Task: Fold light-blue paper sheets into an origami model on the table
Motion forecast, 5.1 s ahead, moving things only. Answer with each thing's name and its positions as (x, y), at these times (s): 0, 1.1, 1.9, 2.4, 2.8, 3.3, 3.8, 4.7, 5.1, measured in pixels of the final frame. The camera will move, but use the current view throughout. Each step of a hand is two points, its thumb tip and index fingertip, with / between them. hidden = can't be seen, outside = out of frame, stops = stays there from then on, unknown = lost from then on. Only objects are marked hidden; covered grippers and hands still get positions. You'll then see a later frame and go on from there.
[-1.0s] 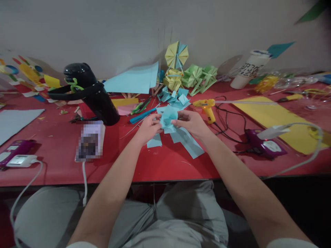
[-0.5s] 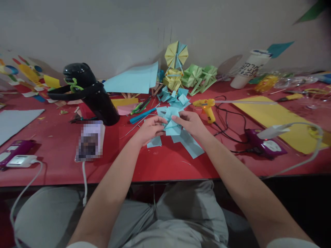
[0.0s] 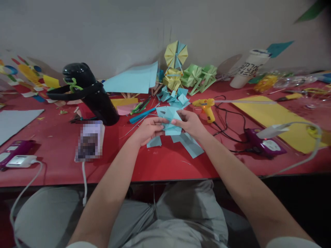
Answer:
left hand: (165, 127)/(168, 122) (166, 126)/(162, 122) (165, 126)/(167, 121) (164, 126)/(167, 121) (164, 126)/(168, 121) (170, 123)/(167, 123) (171, 123)/(167, 122) (170, 124)/(165, 121) (168, 122)/(162, 120)
right hand: (169, 121)/(171, 117) (169, 119)/(173, 123) (170, 117)/(177, 124) (171, 116)/(180, 125) (171, 116)/(180, 123) (171, 116)/(179, 123) (172, 116)/(180, 123) (172, 115)/(179, 123) (171, 115)/(176, 122)

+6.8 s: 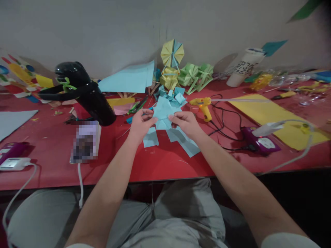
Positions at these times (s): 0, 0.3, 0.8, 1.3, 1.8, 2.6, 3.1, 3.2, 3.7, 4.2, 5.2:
partly folded light-blue origami paper: (163, 114) (162, 114) (164, 115) (164, 115) (165, 114) (163, 117) (163, 120) stops
left hand: (159, 118)/(152, 114) (163, 119)/(154, 114) (164, 120)/(157, 115) (161, 118)/(157, 115) (161, 119)/(159, 118) (161, 120)/(161, 123) (165, 127)/(166, 122) (165, 126)/(166, 122) (163, 122)/(163, 118) (161, 119)/(161, 117) (158, 116)/(157, 114)
right hand: (168, 116)/(173, 126) (166, 117)/(172, 127) (164, 120)/(171, 125) (167, 116)/(171, 125) (173, 110)/(175, 122) (166, 117)/(173, 125) (164, 119)/(167, 121) (165, 118)/(166, 121) (165, 120)/(166, 120) (165, 120)/(166, 122) (162, 122)/(158, 119)

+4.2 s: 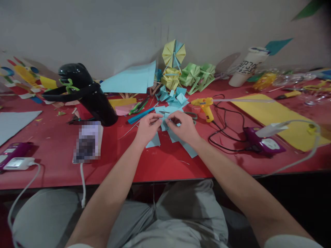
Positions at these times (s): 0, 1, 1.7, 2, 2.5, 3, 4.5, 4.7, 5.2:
partly folded light-blue origami paper: (164, 122) (162, 121) (165, 116) (165, 116) (164, 115) (163, 116) stops
left hand: (163, 120)/(163, 118) (159, 116)/(159, 115) (158, 115)/(157, 109) (157, 113)/(156, 109) (155, 114)/(154, 110) (157, 115)/(155, 111) (166, 125)/(164, 119) (166, 125)/(164, 119) (164, 119)/(162, 121)
right hand: (167, 120)/(168, 122) (163, 123)/(159, 120) (166, 117)/(173, 111) (165, 119)/(169, 125) (163, 123)/(166, 126) (167, 116)/(169, 126) stops

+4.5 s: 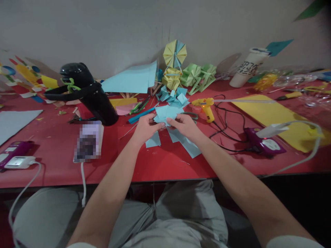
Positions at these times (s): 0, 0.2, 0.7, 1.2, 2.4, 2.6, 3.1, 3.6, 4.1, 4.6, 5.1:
partly folded light-blue origami paper: (163, 116) (164, 116) (164, 118) (164, 118) (160, 125) (162, 130) (161, 124) (162, 125) (163, 128) (164, 128) (165, 130)
left hand: (167, 125)/(165, 119) (167, 125)/(164, 119) (165, 119)/(163, 121) (158, 112)/(159, 118) (168, 127)/(164, 123) (169, 131)/(165, 129) (166, 124)/(160, 116) (165, 124)/(162, 120) (164, 121)/(161, 124) (165, 119)/(159, 124) (168, 124)/(165, 123)
right hand: (166, 119)/(171, 125) (166, 119)/(171, 126) (167, 119)/(171, 126) (167, 118)/(170, 125) (166, 119)/(172, 128) (166, 122)/(172, 129) (163, 125)/(169, 127) (165, 121)/(168, 124) stops

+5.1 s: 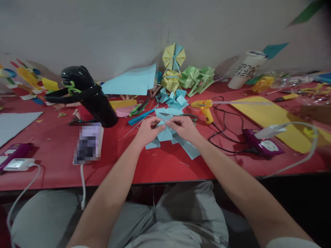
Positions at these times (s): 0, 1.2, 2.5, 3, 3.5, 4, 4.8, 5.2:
right hand: (166, 122)/(169, 129) (167, 124)/(165, 123) (166, 124)/(167, 124) (166, 123)/(168, 120) (166, 124)/(169, 124) stops

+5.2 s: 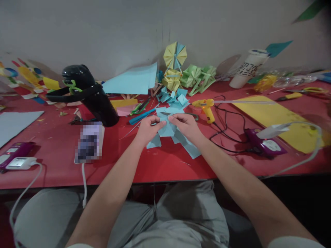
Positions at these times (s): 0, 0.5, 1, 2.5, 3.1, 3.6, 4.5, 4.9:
left hand: (168, 122)/(161, 126) (167, 121)/(160, 124) (167, 121)/(164, 120) (167, 124)/(163, 117) (165, 122)/(162, 117) (166, 123)/(162, 118) (167, 124)/(165, 116) (164, 124)/(165, 119)
right hand: (168, 117)/(171, 124) (167, 121)/(168, 123) (168, 122)/(164, 118) (166, 124)/(170, 114) (166, 121)/(174, 127) (166, 123)/(174, 127) (166, 123)/(165, 117) (166, 124)/(164, 120)

